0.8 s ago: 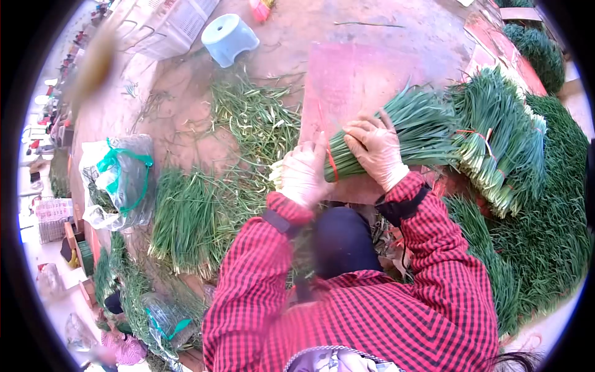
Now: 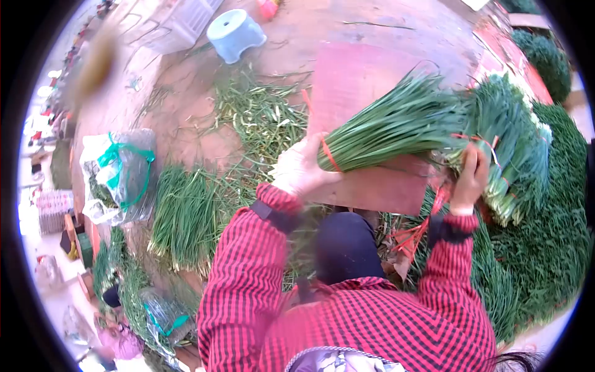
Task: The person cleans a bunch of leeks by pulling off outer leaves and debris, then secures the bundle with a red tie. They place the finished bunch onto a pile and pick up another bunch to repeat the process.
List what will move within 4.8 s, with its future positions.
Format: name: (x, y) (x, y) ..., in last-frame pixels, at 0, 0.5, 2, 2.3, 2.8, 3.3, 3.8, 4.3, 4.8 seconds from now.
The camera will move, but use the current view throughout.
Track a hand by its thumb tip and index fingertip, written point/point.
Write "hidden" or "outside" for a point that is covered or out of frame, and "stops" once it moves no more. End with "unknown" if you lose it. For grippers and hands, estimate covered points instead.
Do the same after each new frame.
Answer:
bunch of green leeks with red tie: (372, 136) (385, 62) (378, 145) (322, 128) (152, 279) (167, 339) (195, 294) (192, 297) (189, 337)
left hand: (343, 175)/(324, 135) (367, 171)/(339, 102) (350, 200)/(331, 150) (319, 189)/(296, 149) (170, 303)/(158, 271) (162, 350)/(159, 330) (188, 305)/(188, 282) (179, 302)/(181, 295) (173, 317)/(181, 299)
right hand: (472, 151)/(467, 149) (339, 193)/(330, 155) (359, 187)/(362, 198) (306, 225)/(293, 219) (165, 293)/(159, 272) (236, 317)/(218, 272) (226, 334)/(211, 313) (224, 347)/(224, 336) (188, 364)/(177, 361)

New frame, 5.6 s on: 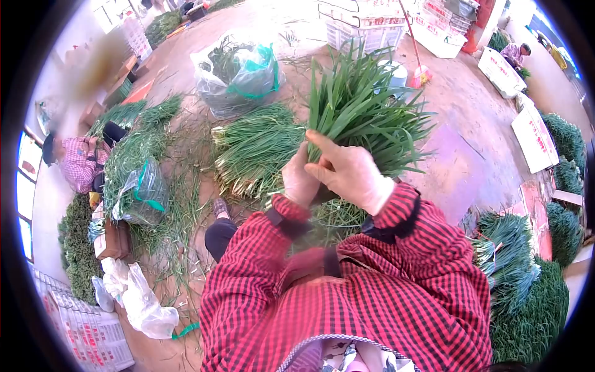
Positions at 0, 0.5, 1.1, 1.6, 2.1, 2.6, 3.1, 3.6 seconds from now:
bunch of green leeks with red tie: (349, 135) (336, 155) (330, 172) (326, 176) (323, 181) (323, 183) (315, 186) (313, 183)
left hand: (319, 153)/(315, 146) (315, 164)/(315, 151) (311, 175)/(310, 164) (300, 175)/(300, 168) (302, 178)/(304, 171) (303, 181)/(303, 172) (293, 180)/(293, 173) (289, 181)/(288, 174)
right hand: (313, 163)/(309, 148) (338, 221)/(339, 213) (377, 155)/(382, 159) (431, 132)/(423, 132) (386, 149)/(390, 146) (367, 152)/(371, 149) (417, 159)/(414, 166) (430, 150)/(424, 156)

